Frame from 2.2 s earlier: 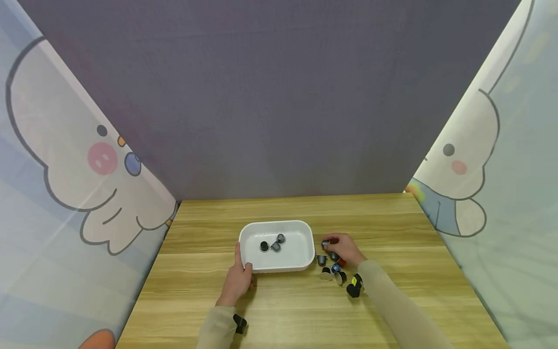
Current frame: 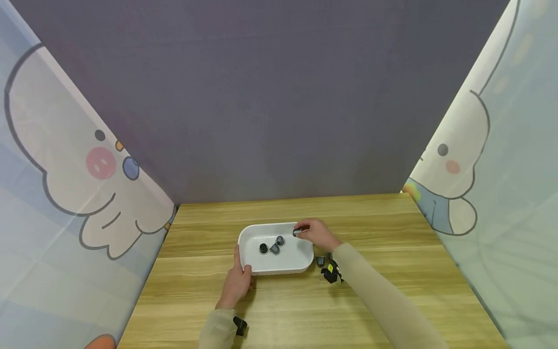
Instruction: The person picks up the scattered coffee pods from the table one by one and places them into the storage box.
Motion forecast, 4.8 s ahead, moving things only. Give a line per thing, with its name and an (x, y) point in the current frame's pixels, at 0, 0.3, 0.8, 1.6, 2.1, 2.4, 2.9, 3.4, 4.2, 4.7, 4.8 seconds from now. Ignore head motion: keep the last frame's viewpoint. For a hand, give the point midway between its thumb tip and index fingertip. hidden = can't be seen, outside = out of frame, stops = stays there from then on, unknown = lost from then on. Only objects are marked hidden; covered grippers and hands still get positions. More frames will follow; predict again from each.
grey coffee pod: (296, 232) (290, 230) (275, 264) stops
right hand: (294, 236) (288, 234) (283, 234) (306, 231) (325, 245) (333, 252) (341, 262) (343, 268) (340, 268) (344, 263) (344, 262)

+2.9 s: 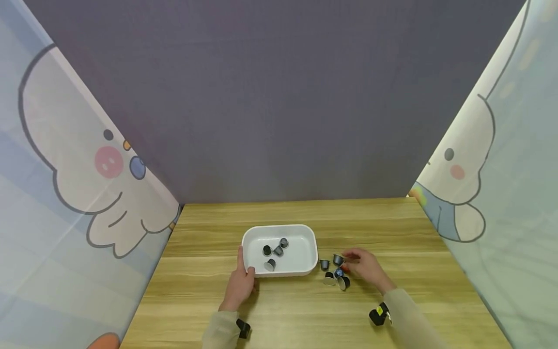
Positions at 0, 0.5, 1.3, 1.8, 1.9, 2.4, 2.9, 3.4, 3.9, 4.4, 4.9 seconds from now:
red coffee pod: (345, 268) (345, 268) (345, 265) (347, 262) (346, 261) (343, 255) (331, 249) (309, 241) (297, 238) (298, 238) (292, 258)
right hand: (345, 266) (346, 272) (344, 272) (348, 267) (348, 266) (344, 259) (331, 252) (308, 246) (295, 242) stops

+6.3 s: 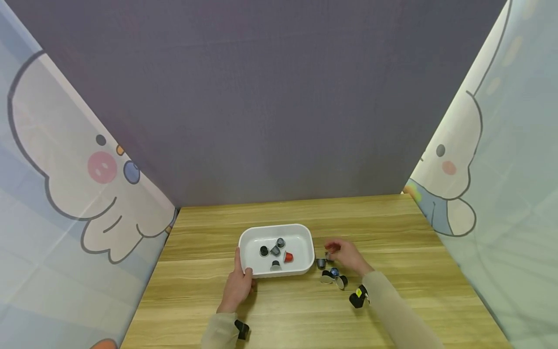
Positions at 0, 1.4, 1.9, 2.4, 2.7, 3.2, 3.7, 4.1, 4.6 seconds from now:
grey coffee pod: (330, 256) (331, 256) (332, 252) (325, 244) (314, 240) (298, 238) (294, 235) (289, 247) (289, 247)
right hand: (328, 256) (330, 265) (330, 258) (323, 250) (311, 246) (295, 245) (288, 241) (290, 238) (308, 238)

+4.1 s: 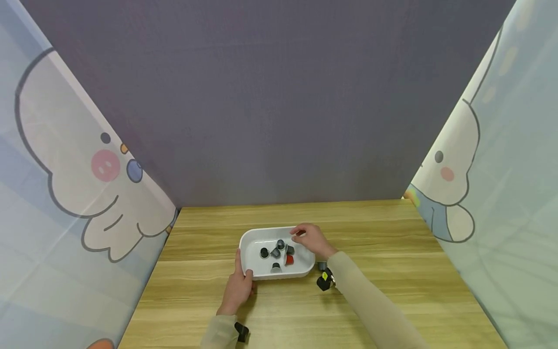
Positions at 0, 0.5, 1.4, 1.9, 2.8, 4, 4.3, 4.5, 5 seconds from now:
black coffee pod: (342, 286) (342, 286) (342, 286) (342, 286) (344, 285) (306, 238) (289, 232) (280, 233) (272, 236)
right hand: (291, 241) (309, 240) (332, 262) (337, 276) (344, 290) (303, 241) (285, 236) (276, 237) (268, 240)

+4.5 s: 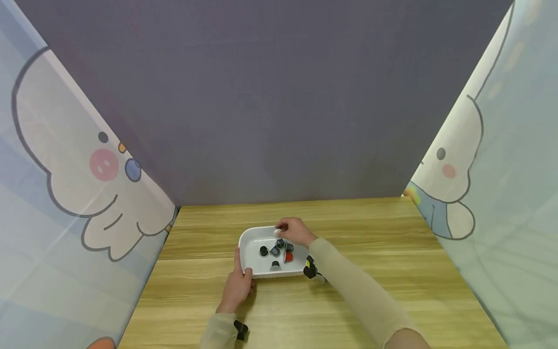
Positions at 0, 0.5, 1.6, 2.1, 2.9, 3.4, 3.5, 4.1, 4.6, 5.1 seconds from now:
black coffee pod: (279, 232) (272, 235) (266, 243) stops
blue coffee pod: (333, 276) (333, 276) (333, 276) (333, 276) (333, 276) (333, 276) (333, 276) (333, 279) (335, 269) (323, 245)
right hand: (275, 236) (267, 239) (266, 246) (268, 235) (319, 241) (334, 275) (335, 280) (332, 285) (336, 275) (323, 249)

